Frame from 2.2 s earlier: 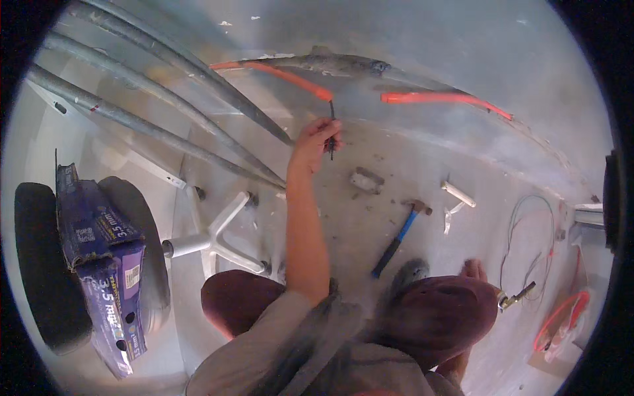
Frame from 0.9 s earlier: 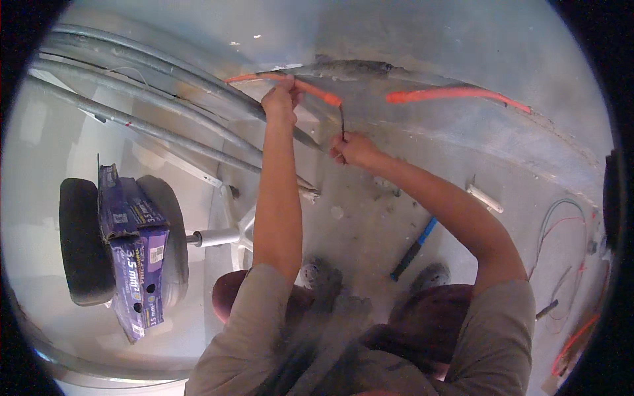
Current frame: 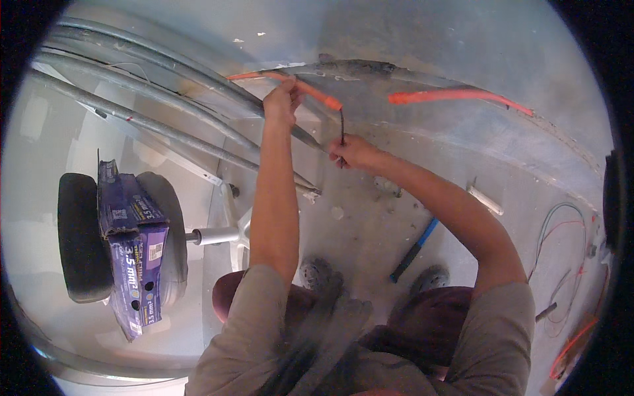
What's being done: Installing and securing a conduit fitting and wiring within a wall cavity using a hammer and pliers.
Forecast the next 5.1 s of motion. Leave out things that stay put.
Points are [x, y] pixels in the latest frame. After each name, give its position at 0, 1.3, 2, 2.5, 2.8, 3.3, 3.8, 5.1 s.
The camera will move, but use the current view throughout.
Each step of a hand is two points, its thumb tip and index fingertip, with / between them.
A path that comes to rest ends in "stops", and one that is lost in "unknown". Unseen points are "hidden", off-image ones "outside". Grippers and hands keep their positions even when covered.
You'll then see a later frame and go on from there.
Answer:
grey metal junction box: [388, 185] [388, 185] [388, 185] [388, 185] [388, 185] [387, 181] [361, 105] [363, 71]
bunch of black and red wires: [343, 137] [348, 162] [346, 162] [349, 157] [345, 149] [350, 146] [344, 133] [341, 137]
left hand: [293, 79]/[293, 79] [344, 110]/[344, 101] [343, 114]/[342, 102] [347, 115]/[348, 103] [342, 110]/[343, 100] [349, 107]/[347, 95] [332, 87]/[330, 81] [349, 72]/[337, 71]
right hand: [328, 148]/[329, 152] [376, 88]/[383, 69] [357, 103]/[354, 71] [364, 98]/[353, 82] [397, 147]/[401, 139] [394, 196]/[397, 173] [388, 124]/[382, 88] [385, 74]/[395, 71]

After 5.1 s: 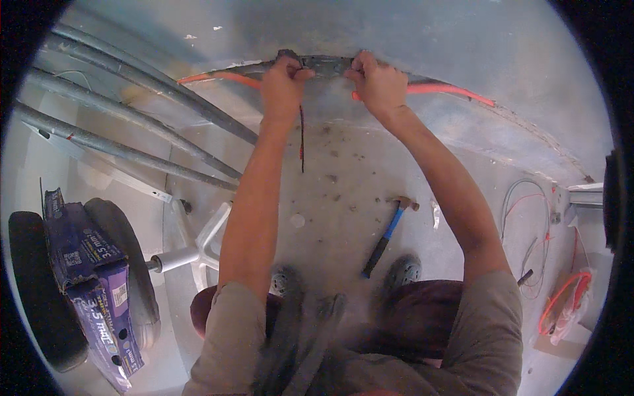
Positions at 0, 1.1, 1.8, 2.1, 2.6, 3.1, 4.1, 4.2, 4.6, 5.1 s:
left hand: [310, 69]/[297, 68] [305, 60]/[299, 61] [340, 78]/[299, 59] [334, 74]/[299, 60] [305, 66]/[299, 61] [304, 64]/[299, 64] [357, 234]/[357, 210] [351, 253]/[354, 227] [343, 292]/[341, 262] [294, 90]/[291, 86]
right hand: [349, 71]/[360, 68] [350, 68]/[362, 63] [372, 72]/[378, 65] [385, 73]/[389, 68] [352, 78]/[357, 75] [347, 72]/[359, 75] [314, 183]/[300, 187] [308, 196]/[296, 202] [299, 230]/[302, 222] [340, 160]/[342, 157]

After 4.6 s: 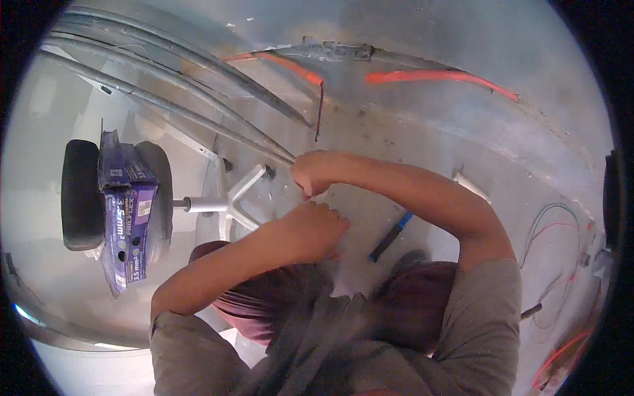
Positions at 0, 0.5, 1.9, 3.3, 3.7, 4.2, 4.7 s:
left hand: [330, 258]/[338, 230] [317, 71]/[317, 68] [337, 59]/[324, 53] [345, 61]/[329, 53] [333, 60]/[325, 53] [338, 61]/[327, 54] [333, 54]/[325, 51]
right hand: [312, 197]/[316, 190] [354, 137]/[358, 135] [373, 66]/[375, 62] [374, 63]/[381, 58] [372, 66]/[381, 61] [368, 61]/[380, 59] [366, 59]/[376, 61]

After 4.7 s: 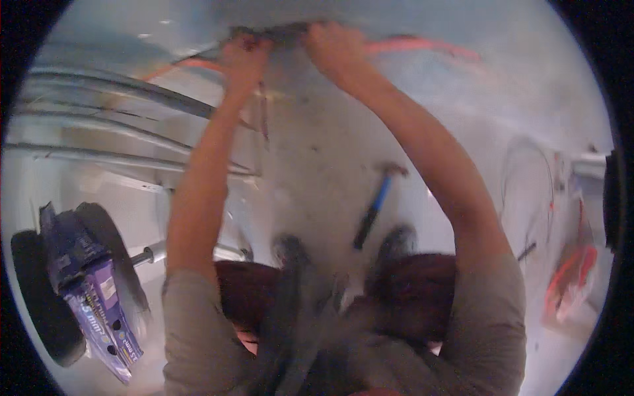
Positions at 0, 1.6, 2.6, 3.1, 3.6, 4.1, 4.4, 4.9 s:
grey metal junction box: [285, 36] [324, 220] stops
blue-handled claw hammer: [377, 203] [377, 203] [381, 203] [419, 195] [373, 116] [357, 107] [341, 91] [338, 97]
white-handled chisel tool: hidden [388, 147] [300, 69] [302, 62] [314, 56] [313, 51] stops
left hand: [265, 43]/[254, 41] [374, 172]/[370, 162] [305, 84]/[298, 81] [305, 77]/[299, 70] [309, 71]/[302, 70] stops
right hand: [306, 41]/[317, 41] [401, 168]/[401, 160] [371, 208]/[390, 201] [413, 197]/[418, 193] [361, 131]/[367, 140] [349, 114]/[349, 122] [342, 98]/[341, 111] [337, 97]/[333, 115]

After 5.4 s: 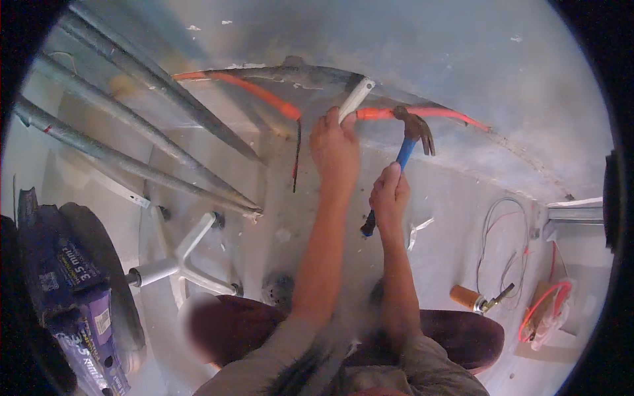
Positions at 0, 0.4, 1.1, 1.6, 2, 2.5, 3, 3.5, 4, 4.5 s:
blue-handled claw hammer: [399, 166] [394, 169] [395, 170] [396, 160] [370, 148] [385, 164] [394, 172] [371, 147] [378, 145] [383, 158]
left hand: [351, 118]/[340, 116] [340, 125]/[331, 118] [345, 122]/[335, 117] [344, 119]/[334, 114] [341, 118]/[332, 114] [346, 119]/[336, 115] [346, 115]/[338, 111] [347, 112]/[338, 109] [345, 112]/[336, 111] [337, 117]/[325, 111]
right hand: [395, 164]/[383, 182] [386, 172]/[375, 187] [377, 163]/[367, 177] [376, 155]/[364, 174] [365, 150]/[363, 169] [378, 168]/[372, 184] [378, 171]/[372, 175] [371, 151]/[367, 166] [376, 146]/[368, 165] [378, 161]/[370, 176]

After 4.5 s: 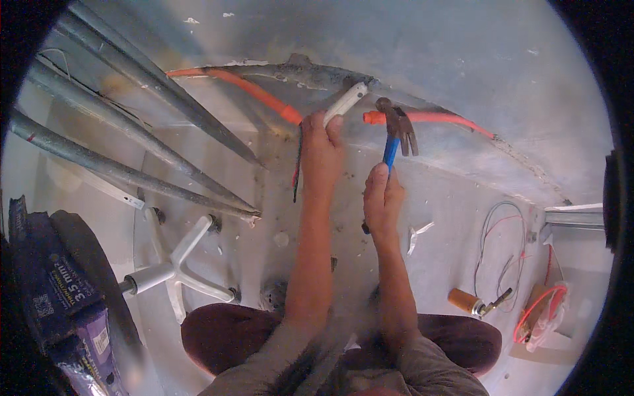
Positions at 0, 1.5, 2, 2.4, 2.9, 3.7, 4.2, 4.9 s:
blue-handled claw hammer: [387, 164] [386, 162] [365, 151] [375, 146] [391, 157] [372, 147] [383, 152] [381, 149]
white-handled chisel tool: [345, 103] [342, 100] [340, 97] [341, 98] [338, 98] [339, 96] [332, 95] [330, 94]
left hand: [339, 119]/[326, 113] [338, 118]/[324, 115] [340, 116]/[325, 111] [339, 118]/[323, 111] [334, 115]/[321, 113] [335, 110]/[321, 109] [334, 120]/[322, 117] [327, 112]/[317, 111]
right hand: [381, 166]/[372, 181] [382, 162]/[370, 181] [358, 146]/[351, 165] [373, 141]/[363, 164] [384, 160]/[368, 175] [369, 144]/[355, 166] [380, 151]/[369, 172] [366, 143]/[351, 165]

